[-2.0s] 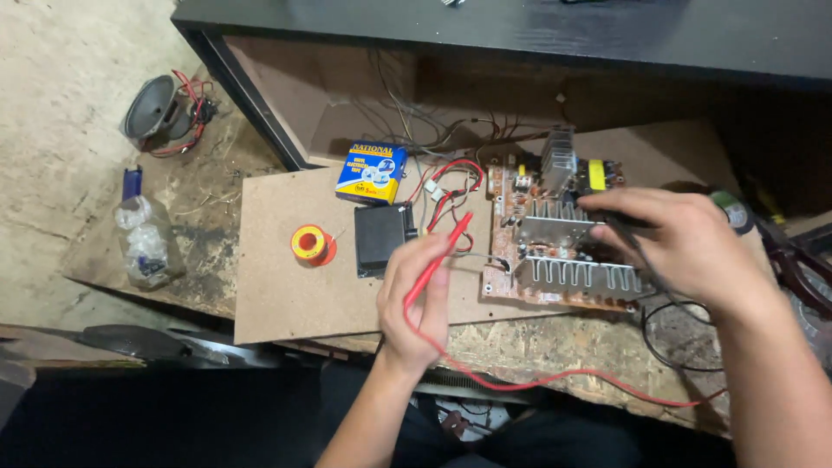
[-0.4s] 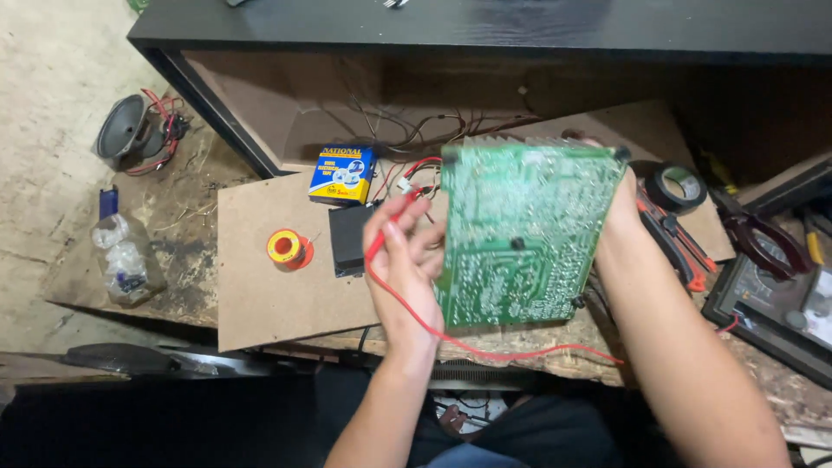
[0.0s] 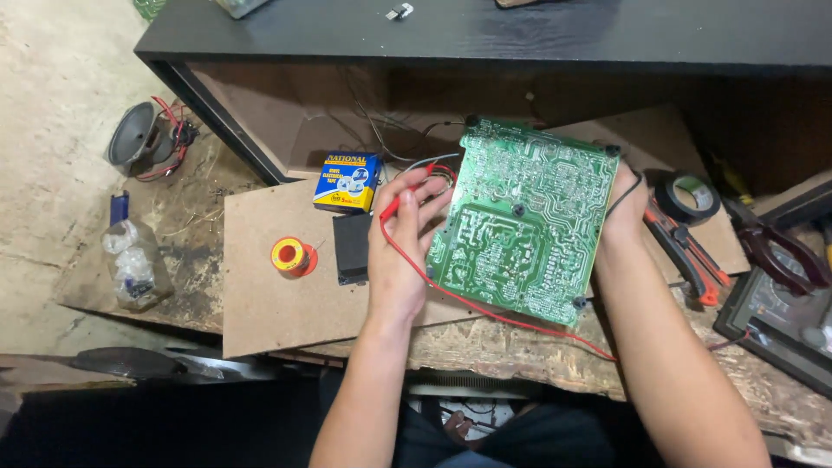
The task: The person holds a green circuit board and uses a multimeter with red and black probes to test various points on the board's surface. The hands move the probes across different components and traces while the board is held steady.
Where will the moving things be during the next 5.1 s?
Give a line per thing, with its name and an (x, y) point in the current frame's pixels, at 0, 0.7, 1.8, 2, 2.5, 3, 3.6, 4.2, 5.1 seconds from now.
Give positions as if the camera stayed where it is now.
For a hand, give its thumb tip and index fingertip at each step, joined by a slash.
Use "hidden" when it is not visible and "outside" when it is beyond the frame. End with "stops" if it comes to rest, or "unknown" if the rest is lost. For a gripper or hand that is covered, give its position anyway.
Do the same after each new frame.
red multimeter probe: (404, 195) (446, 210) (529, 230) stops
black multimeter probe: hidden (641, 151) (614, 205) stops
left hand: (402, 193)/(419, 173) (458, 217)/(454, 175) (541, 233)/(546, 212) stops
right hand: (619, 151)/(609, 146) (628, 151)/(624, 119) (594, 183)/(578, 195) stops

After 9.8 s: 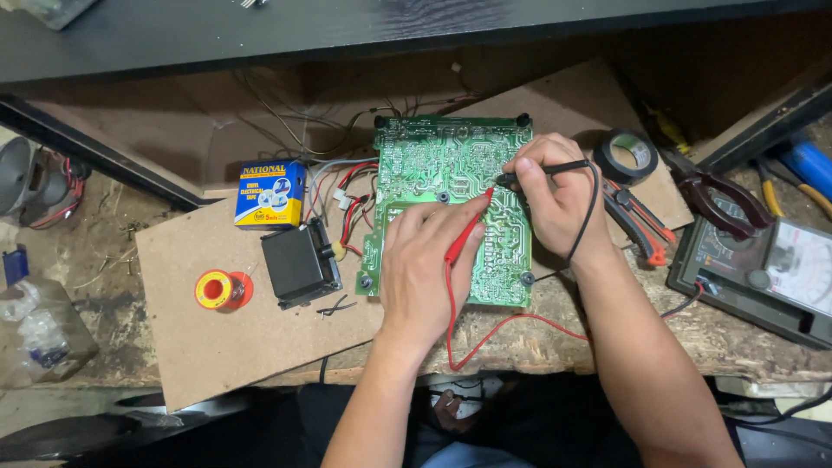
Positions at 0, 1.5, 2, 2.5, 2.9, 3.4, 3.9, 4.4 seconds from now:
black multimeter probe: (546, 170) (545, 174) (548, 175) (547, 179) (541, 181) (537, 182) (540, 184) (528, 193)
left hand: (480, 230)/(485, 206) (481, 230)/(485, 207) (480, 232)/(485, 205) (473, 225)/(478, 194) (478, 228)/(480, 198) (476, 226)/(478, 195) (474, 228)/(478, 200) (462, 225)/(468, 193)
right hand: (521, 154)/(513, 177) (518, 159)/(511, 179) (524, 156)/(514, 170) (520, 162)/(515, 163) (513, 165)/(510, 174) (512, 167)/(510, 176) (515, 167)/(510, 173) (508, 182)/(493, 165)

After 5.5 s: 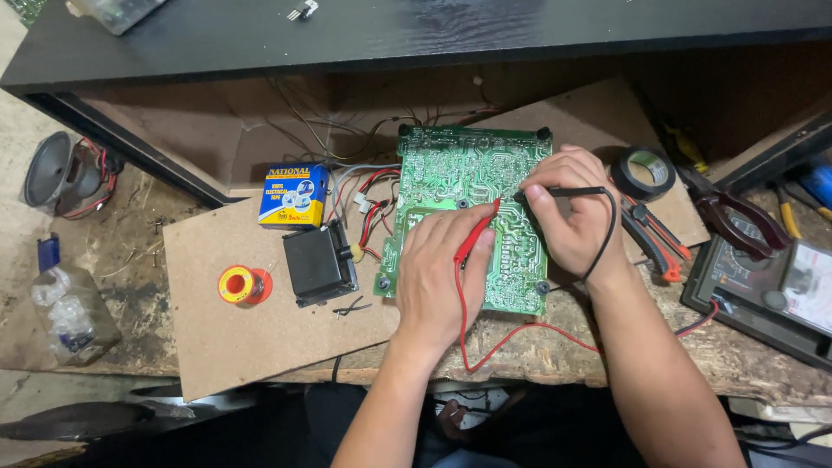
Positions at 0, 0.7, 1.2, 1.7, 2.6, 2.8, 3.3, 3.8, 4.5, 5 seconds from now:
black multimeter probe: (563, 192) (558, 197) (565, 197) (566, 193) (570, 194) (569, 194) (572, 191) (566, 190) (582, 176) (562, 174)
right hand: (528, 184)/(523, 188) (524, 189)/(522, 195) (528, 188)/(525, 195) (529, 186)/(526, 194) (529, 184)/(529, 192) (526, 185)/(527, 190) (534, 180)/(534, 190) (530, 182)/(527, 191) (550, 162)/(549, 157) (528, 161)/(526, 165)

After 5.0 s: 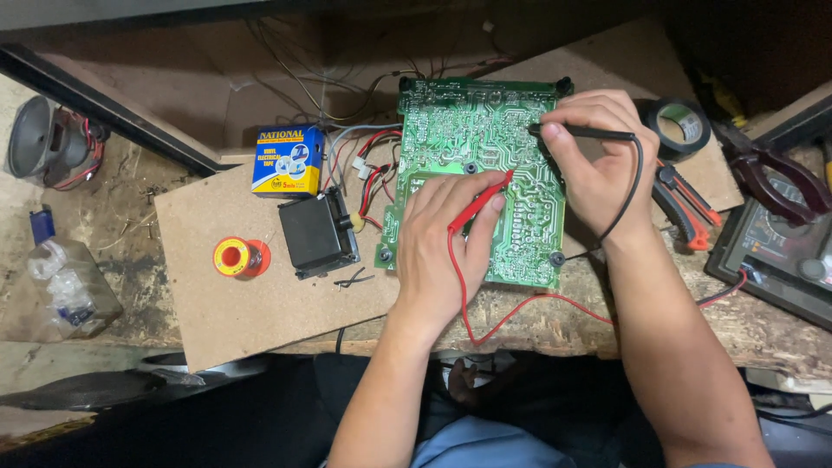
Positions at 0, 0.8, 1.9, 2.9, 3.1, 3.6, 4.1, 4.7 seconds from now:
red multimeter probe: (480, 202) (481, 201) (474, 190) (415, 109) (424, 119) stops
black multimeter probe: (585, 131) (579, 136) (639, 123) (560, 106) (549, 133) (536, 139) (517, 147) (518, 146)
left hand: (496, 200)/(501, 178) (497, 198)/(502, 180) (492, 190)/(504, 163) (437, 103)/(449, 124) (443, 112)/(455, 133) (442, 110)/(453, 133) (441, 111)/(448, 138) (440, 112)/(449, 140)
right hand: (546, 118)/(543, 122) (537, 121)/(539, 124) (601, 100)/(593, 97) (515, 115)/(514, 112) (509, 133)/(511, 141) (497, 144)/(500, 147) (481, 156)/(479, 150) (482, 153)/(482, 149)

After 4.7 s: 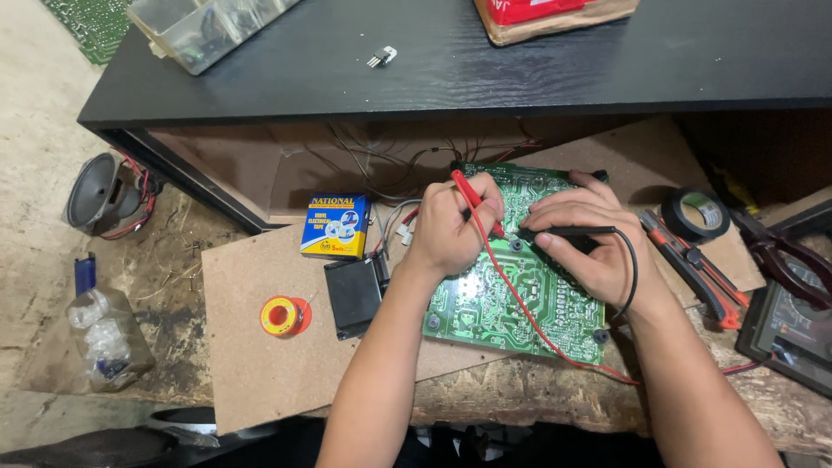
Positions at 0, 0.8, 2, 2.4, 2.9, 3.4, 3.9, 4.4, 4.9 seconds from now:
red multimeter probe: (476, 202) (465, 204) (471, 190) (472, 191) (472, 191) (474, 191) (461, 190) stops
left hand: (496, 198)/(501, 221) (489, 200)/(494, 223) (485, 182)/(497, 200) (488, 185)/(497, 202) (488, 184)/(498, 205) (490, 184)/(499, 204) (477, 181)/(488, 202) stops
right hand: (534, 235)/(532, 231) (544, 235)/(541, 233) (535, 225)/(531, 220) (533, 225)/(529, 220) (533, 224)/(529, 219) (531, 221)/(528, 214) (532, 222)/(527, 215) (532, 222)/(527, 215) (525, 232)/(517, 222)

